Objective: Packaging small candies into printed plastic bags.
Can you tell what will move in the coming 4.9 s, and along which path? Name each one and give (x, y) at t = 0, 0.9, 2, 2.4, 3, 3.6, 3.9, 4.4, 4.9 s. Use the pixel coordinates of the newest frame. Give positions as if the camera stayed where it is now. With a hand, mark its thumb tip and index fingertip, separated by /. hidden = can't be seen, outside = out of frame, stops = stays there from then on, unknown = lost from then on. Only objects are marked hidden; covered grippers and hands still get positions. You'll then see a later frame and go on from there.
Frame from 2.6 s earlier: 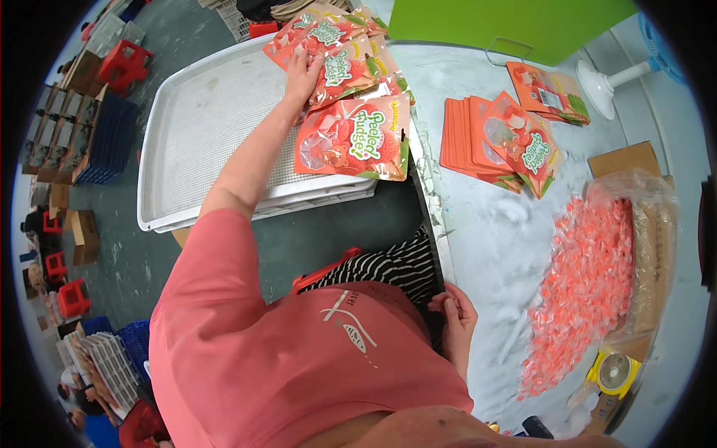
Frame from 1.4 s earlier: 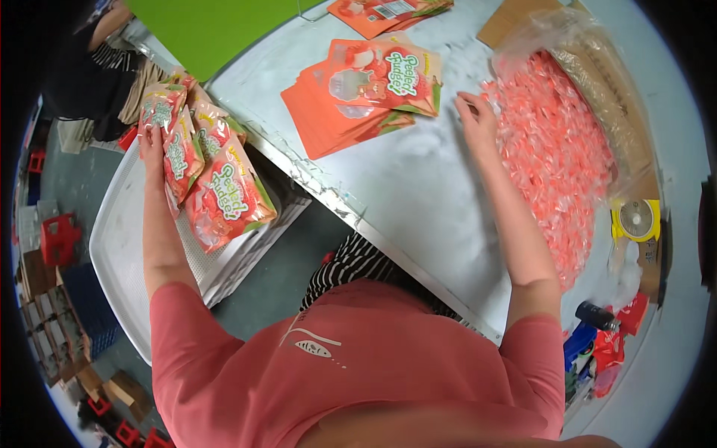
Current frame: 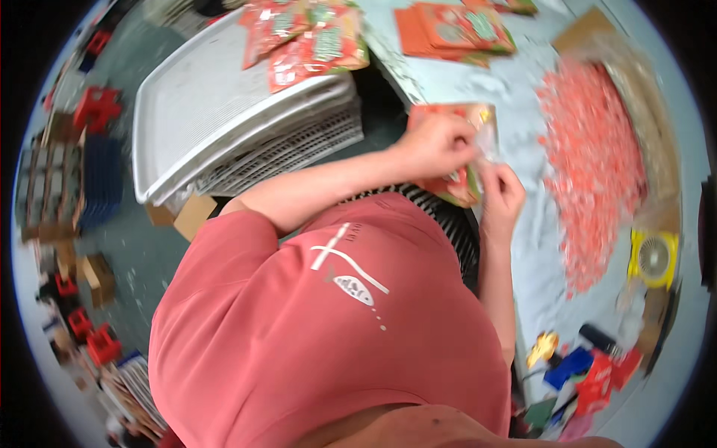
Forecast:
orange printed candy pouch: (450, 151) (451, 124) (477, 141) (482, 167) (455, 190) (448, 213) (443, 223) (429, 216) (420, 197)
left hand: (473, 152)/(461, 147) (478, 179)/(469, 178) (474, 201)/(467, 198) (474, 233)/(489, 213) (438, 146)/(450, 121) (452, 213)/(493, 181) (443, 236)/(478, 205) (430, 217)/(452, 202) (415, 178)/(430, 178)
right hand: (479, 165)/(481, 177) (485, 175)/(479, 165) (487, 138)/(484, 121) (498, 187)/(483, 158) (458, 223)/(471, 189) (460, 202)/(450, 179) (449, 231)/(447, 202) (478, 237)/(460, 226) (537, 163)/(554, 151)

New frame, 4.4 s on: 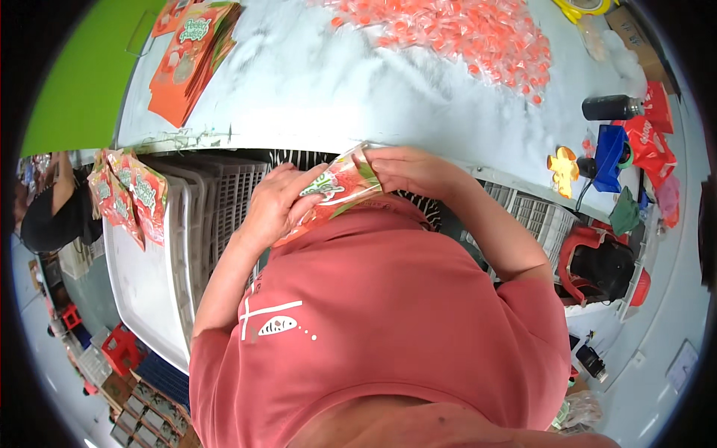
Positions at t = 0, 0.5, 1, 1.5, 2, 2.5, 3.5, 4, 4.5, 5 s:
orange printed candy pouch: (329, 190) (306, 186) (299, 193) (291, 197) (285, 203) (293, 200) (301, 199) stops
left hand: (319, 200)/(321, 168) (277, 189)/(285, 176) (282, 192)/(287, 182) (275, 204)/(278, 194) (264, 212)/(267, 204) (275, 207)/(278, 197) (277, 208)/(282, 198) (280, 208)/(283, 199) stops
right hand: (368, 170)/(352, 175) (368, 36)/(367, 10) (399, 92)/(386, 69) (273, 118)/(259, 93) (296, 57)/(291, 47) (262, 79)/(255, 64) (340, 65)/(326, 53) (375, 57)/(364, 45) (382, 83)/(382, 70) (339, 73)/(342, 48)

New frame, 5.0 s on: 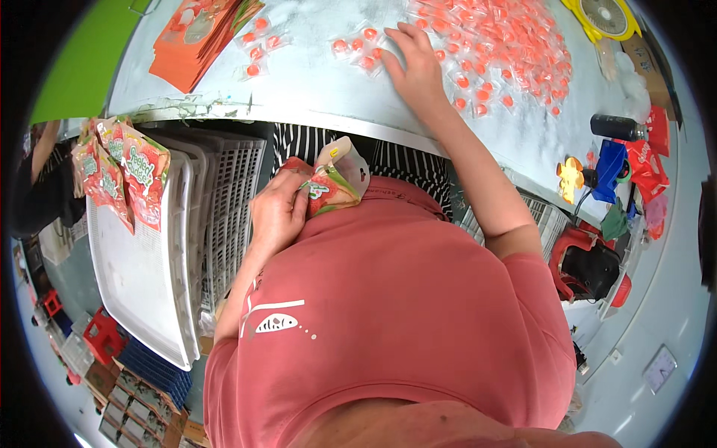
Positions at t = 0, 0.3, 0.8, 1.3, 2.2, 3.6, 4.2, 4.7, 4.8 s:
small bunch of wrapped red candies: hidden hidden hidden (400, 85) (400, 85) (400, 85) (400, 85) (379, 83) (378, 82)
small bunch of wrapped red candies: (361, 49) (340, 54) (323, 67) stops
right hand: (379, 55)/(385, 30) (329, 68)/(328, 40) (416, 65)/(416, 47) (455, 95)/(447, 75) (383, 84)/(387, 63) (478, 115)/(485, 96) (392, 117)/(411, 70) (363, 97)/(377, 59) (363, 95)/(375, 58)

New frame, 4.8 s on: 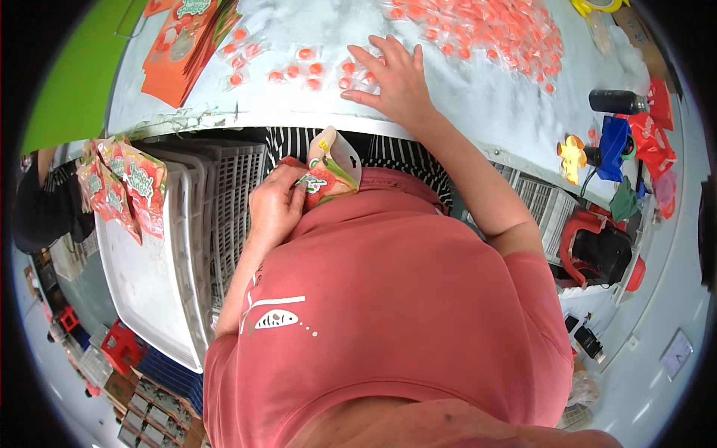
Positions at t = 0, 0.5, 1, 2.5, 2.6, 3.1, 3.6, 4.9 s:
orange printed candy pouch: (324, 174) (285, 180) (260, 112) (284, 69) (284, 69) (280, 74) (272, 75) (203, 108)
small bunch of wrapped red candies: (356, 76) (346, 78) (336, 28) (282, 4) (280, 5) hidden hidden hidden
left hand: (302, 184)/(304, 176) (259, 192)/(261, 184) (236, 133)/(235, 129) (258, 76)/(256, 66) (259, 75)/(257, 65) (260, 73)/(256, 63) (251, 78)/(247, 69) (190, 132)/(186, 127)
right hand: (346, 91)/(354, 53) (344, 86)/(341, 68) (336, 29)/(327, 34) outside/(271, 2) outside (250, 5)/(250, 3) outside (295, 89)/(294, 82)

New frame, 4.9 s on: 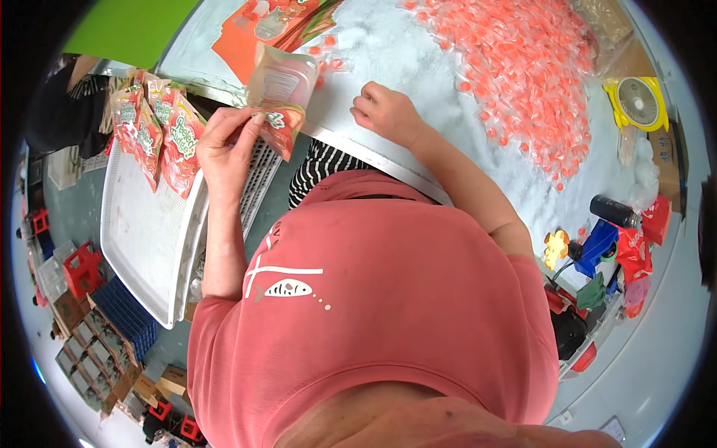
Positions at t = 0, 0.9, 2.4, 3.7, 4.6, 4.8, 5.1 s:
orange printed candy pouch: (280, 103) (315, 100) (345, 111) (361, 158) (390, 146) (396, 162) (396, 168)
small bunch of wrapped red candies: (361, 112) (322, 85) hidden hidden hidden hidden hidden
small bunch of wrapped red candies: (327, 58) (327, 58) (366, 74) hidden hidden hidden hidden
left hand: (260, 119)/(258, 113) (285, 113)/(285, 105) (319, 112)/(319, 100) (337, 137)/(343, 130) (365, 143)/(377, 124) (367, 137)/(377, 130) (387, 146)/(392, 138)
right hand: (355, 113)/(357, 107) (361, 25)/(350, 18) (362, 49)/(352, 41) (379, 211)/(365, 178) (414, 173)/(426, 159) (421, 166)/(436, 157) (421, 162)/(431, 155)

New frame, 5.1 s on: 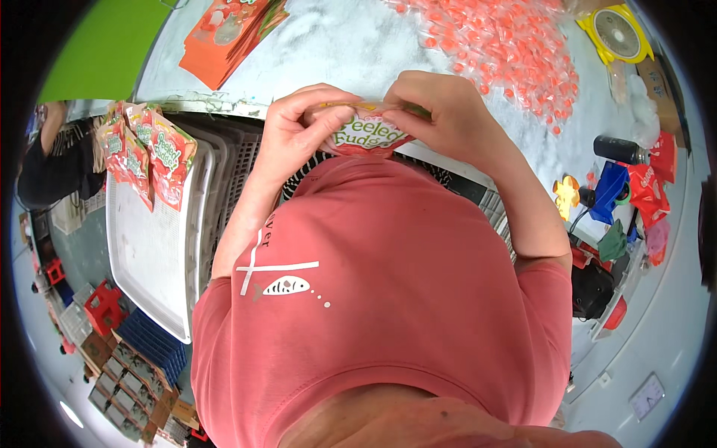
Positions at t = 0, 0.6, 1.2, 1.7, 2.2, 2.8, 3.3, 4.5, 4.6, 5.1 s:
orange printed candy pouch: (365, 129) (370, 121) (361, 112) (336, 104) (276, 113) (120, 167) (116, 150) (109, 152) stops
orange printed candy pouch: (229, 25) (229, 25) (229, 25) (229, 25) (229, 25) (229, 25) (229, 25) (330, 79) (340, 89) (337, 108)
left hand: (351, 109)/(356, 100) (358, 104)/(359, 101) (308, 92)/(315, 85) (307, 114)/(314, 97) (247, 128)/(258, 124) (109, 184)/(108, 181) (124, 164)/(112, 165) (303, 112)/(323, 84) (314, 126)/(336, 101) (354, 138)/(352, 117)
right hand: (390, 117)/(400, 108) (395, 116)/(400, 113) (400, 101)/(399, 97) (391, 69)/(383, 66) (376, 59)/(366, 55) (359, 90)/(352, 91) (364, 103)/(358, 105) (398, 77)/(374, 80) (403, 78)/(383, 84) (389, 112)/(386, 115)

